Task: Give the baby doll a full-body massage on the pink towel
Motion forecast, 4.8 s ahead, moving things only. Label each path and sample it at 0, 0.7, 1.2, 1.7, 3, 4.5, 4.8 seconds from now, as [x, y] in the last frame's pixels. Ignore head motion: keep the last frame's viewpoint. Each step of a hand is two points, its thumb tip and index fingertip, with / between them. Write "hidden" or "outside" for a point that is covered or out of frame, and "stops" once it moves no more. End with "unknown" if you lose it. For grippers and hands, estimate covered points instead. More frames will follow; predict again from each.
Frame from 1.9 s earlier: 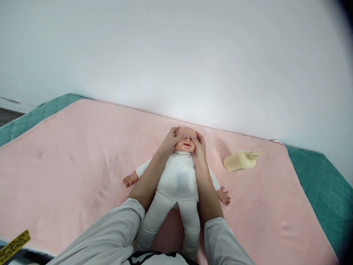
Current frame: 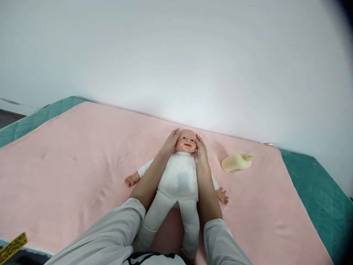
left hand: [181, 129]/[182, 129] [187, 153]/[181, 135] [186, 149]/[181, 133] [185, 148]/[179, 134] [185, 150]/[178, 132] [184, 148]/[178, 132] [187, 150]/[179, 132]
right hand: [195, 139]/[196, 134] [187, 153]/[198, 139] [188, 150]/[199, 139] [187, 149]/[197, 138] [186, 150]/[197, 137] [191, 149]/[199, 138] [186, 150]/[197, 138]

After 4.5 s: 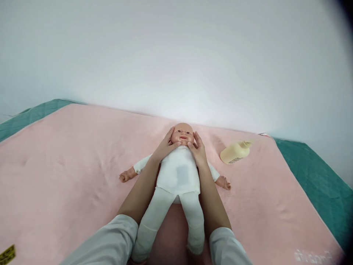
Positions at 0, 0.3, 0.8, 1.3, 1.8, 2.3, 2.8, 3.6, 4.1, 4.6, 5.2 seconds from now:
left hand: [181, 141]/[173, 127] [184, 144]/[174, 127] [180, 139]/[173, 128] [174, 134]/[174, 128] [178, 135]/[174, 127] [184, 144]/[174, 128] [182, 141]/[174, 127] [179, 138]/[173, 127] [183, 144]/[174, 127] [179, 140]/[173, 128] [173, 133]/[173, 128]

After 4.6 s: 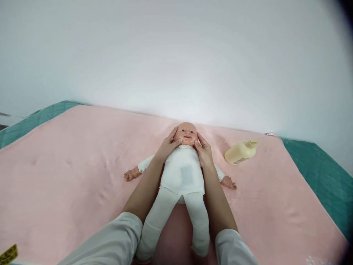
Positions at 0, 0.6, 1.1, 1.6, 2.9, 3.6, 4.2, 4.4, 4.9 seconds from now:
left hand: [183, 139]/[176, 128] [177, 133]/[176, 127] [188, 144]/[177, 126] [186, 143]/[177, 126] [185, 143]/[176, 127] [185, 141]/[177, 127] [175, 132]/[177, 127] [180, 135]/[177, 127] [186, 142]/[177, 127]
right hand: [195, 140]/[197, 132] [196, 139]/[197, 131] [188, 143]/[197, 131] [189, 142]/[197, 131] [189, 142]/[197, 131] [190, 142]/[197, 131] [195, 140]/[197, 131] [191, 141]/[197, 131] [188, 142]/[197, 131]

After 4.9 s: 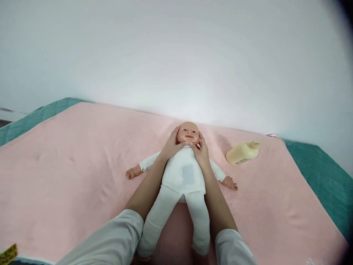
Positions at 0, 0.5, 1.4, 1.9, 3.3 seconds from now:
left hand: [188, 142]/[179, 127] [185, 138]/[179, 126] [179, 132]/[181, 127] [177, 133]/[179, 130] [156, 172]/[152, 182]
right hand: [190, 142]/[199, 131] [195, 139]/[199, 131] [198, 141]/[201, 132] [194, 147]/[200, 137] [214, 171]/[209, 159]

